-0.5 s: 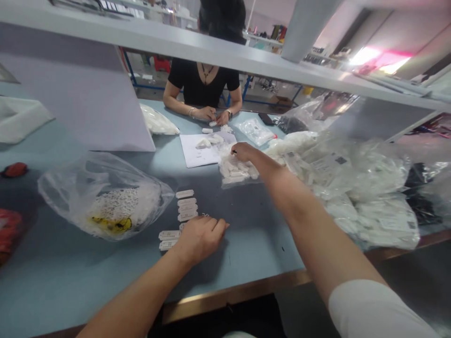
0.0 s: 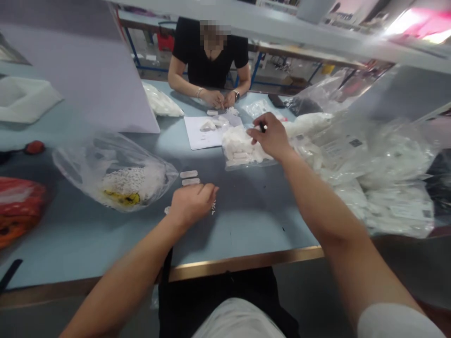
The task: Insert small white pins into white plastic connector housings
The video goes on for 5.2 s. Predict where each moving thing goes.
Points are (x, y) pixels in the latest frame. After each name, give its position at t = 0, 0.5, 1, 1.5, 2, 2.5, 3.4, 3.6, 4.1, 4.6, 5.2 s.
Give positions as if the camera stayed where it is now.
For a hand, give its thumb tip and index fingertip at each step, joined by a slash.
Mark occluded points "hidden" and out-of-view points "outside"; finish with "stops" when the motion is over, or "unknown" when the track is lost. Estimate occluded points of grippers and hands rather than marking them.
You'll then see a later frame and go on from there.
white plastic connector housing: hidden (229, 202) (233, 196) (237, 199) (249, 250) (244, 237) (234, 211) (234, 210) (232, 211) stops
small black insertion tool: (262, 127) (243, 193) (249, 192) (247, 194) hidden hidden (251, 192) (252, 193) (247, 201) (243, 204) (243, 205)
left hand: (213, 188)/(207, 192) (225, 202)/(221, 194) (231, 205)/(223, 195) (233, 205)/(231, 194) (238, 252)/(238, 250) (238, 241)/(234, 239) (233, 219)/(229, 210) (231, 216)/(227, 205) (230, 219)/(220, 213) stops
right hand: (248, 131)/(252, 126) (233, 202)/(229, 196) (237, 202)/(237, 194) (238, 204)/(234, 196) (224, 201)/(218, 201) (222, 198)/(219, 202) (243, 195)/(240, 195) (242, 196)/(237, 195) (238, 205)/(234, 206) (232, 211)/(230, 211) (235, 212)/(233, 212)

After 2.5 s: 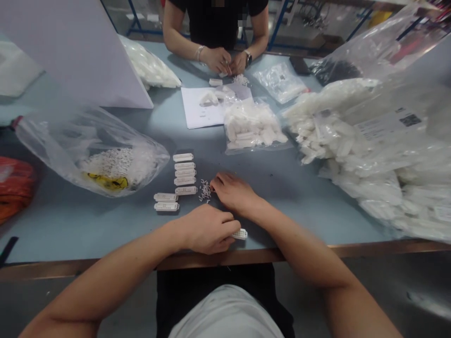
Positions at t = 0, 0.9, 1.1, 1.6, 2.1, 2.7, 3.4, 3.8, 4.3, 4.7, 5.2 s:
white plastic connector housing: (238, 234) (230, 203) (229, 202) (228, 203) (225, 204) (225, 204) (228, 202) (224, 202) (229, 203) stops
small black insertion tool: hidden (250, 183) (251, 185) (245, 193) (241, 196) (241, 196) (247, 196) (245, 193) (243, 190) (244, 188) (241, 194)
left hand: (231, 236)/(228, 233) (228, 211)/(225, 200) (226, 208)/(222, 194) (226, 210)/(215, 203) (227, 208)/(217, 204) (228, 210)/(216, 206) (227, 208)/(216, 203) (226, 205)/(216, 204) (211, 189)/(208, 189) (207, 193)/(207, 196) (218, 187)/(216, 188)
right hand: (217, 186)/(215, 190) (240, 186)/(237, 186) (239, 187)/(234, 185) (234, 196)/(229, 198) (228, 202)/(225, 203) (231, 204)/(229, 204) (234, 198)/(229, 199) (235, 205)/(230, 204) (233, 188)/(229, 187) (233, 186)/(229, 186) (228, 192)/(223, 190)

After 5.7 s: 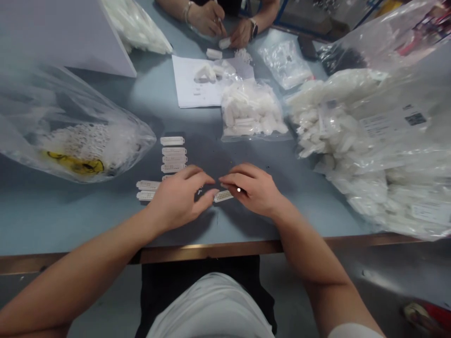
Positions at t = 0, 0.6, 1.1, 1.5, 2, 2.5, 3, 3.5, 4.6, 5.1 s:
small black insertion tool: (241, 191) (236, 200) (239, 195) (236, 189) hidden hidden hidden hidden (242, 193) (248, 179)
left hand: (215, 191)/(212, 184) (219, 201)/(212, 195) (224, 204)/(214, 200) (224, 204)/(215, 205) (218, 198)/(211, 195) (219, 200)/(211, 193) (200, 184)/(201, 178) (199, 182)/(200, 183) (222, 196)/(214, 203) (214, 193)/(214, 192)
right hand: (228, 185)/(220, 185) (231, 194)/(229, 197) (232, 196)/(231, 200) (227, 202)/(230, 198) (231, 198)/(223, 195) (230, 196)/(226, 194) (237, 178)/(232, 177) (237, 177)/(228, 173) (227, 192)/(222, 196) (242, 180)/(231, 180)

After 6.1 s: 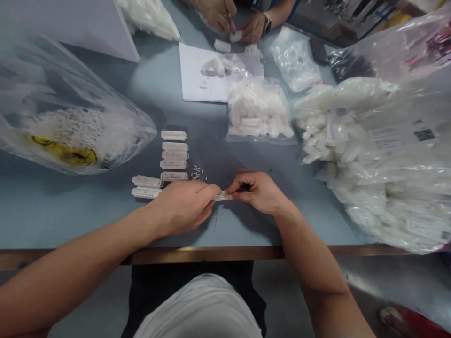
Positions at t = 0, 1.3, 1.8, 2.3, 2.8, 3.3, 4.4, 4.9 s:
small black insertion tool: (244, 187) (246, 189) (242, 195) (234, 201) (237, 204) (239, 209) (244, 197) (242, 195)
left hand: (211, 199)/(214, 196) (212, 194)/(216, 199) (215, 193)/(218, 189) (213, 195)/(215, 193) (212, 198)/(213, 197) (212, 195)/(215, 192) (215, 196)/(221, 183) (217, 201)/(214, 194)

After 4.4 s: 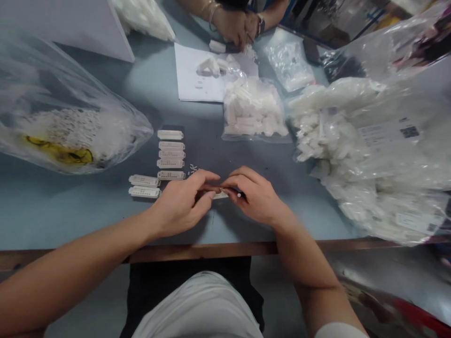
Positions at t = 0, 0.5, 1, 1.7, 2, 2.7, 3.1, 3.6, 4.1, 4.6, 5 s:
small black insertion tool: (240, 194) (239, 193) (236, 196) (236, 198) (235, 196) (237, 206) (245, 200) (238, 193) (241, 195) (235, 201) (236, 193)
left hand: (211, 194)/(217, 181) (214, 199)/(211, 192) (216, 200)/(211, 195) (217, 201)/(211, 194) (217, 200)/(210, 195) (215, 199)/(209, 195) (209, 185)/(203, 177) (198, 182)/(199, 182) (206, 179)/(205, 180) (216, 183)/(214, 187) (218, 183)/(220, 183)
right hand: (228, 189)/(222, 190) (231, 190)/(229, 193) (234, 190)/(230, 194) (233, 196)/(228, 197) (233, 194)/(230, 196) (234, 199)/(224, 193) (235, 191)/(226, 187) (236, 185)/(229, 179) (230, 186)/(221, 183) (223, 191)/(218, 191) (226, 186)/(224, 188)

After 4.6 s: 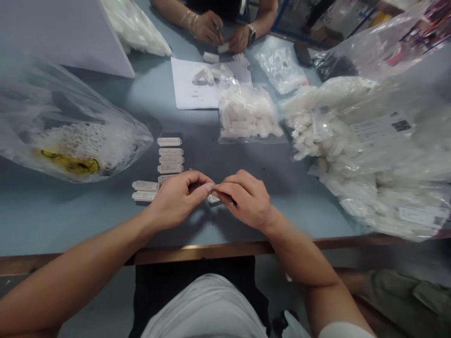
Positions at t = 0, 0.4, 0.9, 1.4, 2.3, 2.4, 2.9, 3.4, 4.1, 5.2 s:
small black insertion tool: (232, 201) (233, 193) (240, 187) (240, 186) (247, 199) (246, 198) (242, 191) (237, 193) (235, 204) (237, 193)
left hand: (213, 185)/(212, 188) (214, 185)/(217, 185) (215, 202)/(210, 194) (213, 200)/(208, 196) (214, 199)/(208, 194) (213, 199)/(207, 194) (193, 173)/(190, 173) (195, 181)/(193, 185) (213, 188)/(211, 191) (214, 200)/(210, 194)
right hand: (220, 192)/(215, 192) (223, 187)/(221, 190) (230, 191)/(227, 194) (229, 190)/(225, 194) (232, 194)/(222, 194) (234, 196)/(222, 195) (237, 184)/(228, 182) (234, 186)/(225, 182) (221, 194)/(212, 192) (235, 192)/(229, 195)

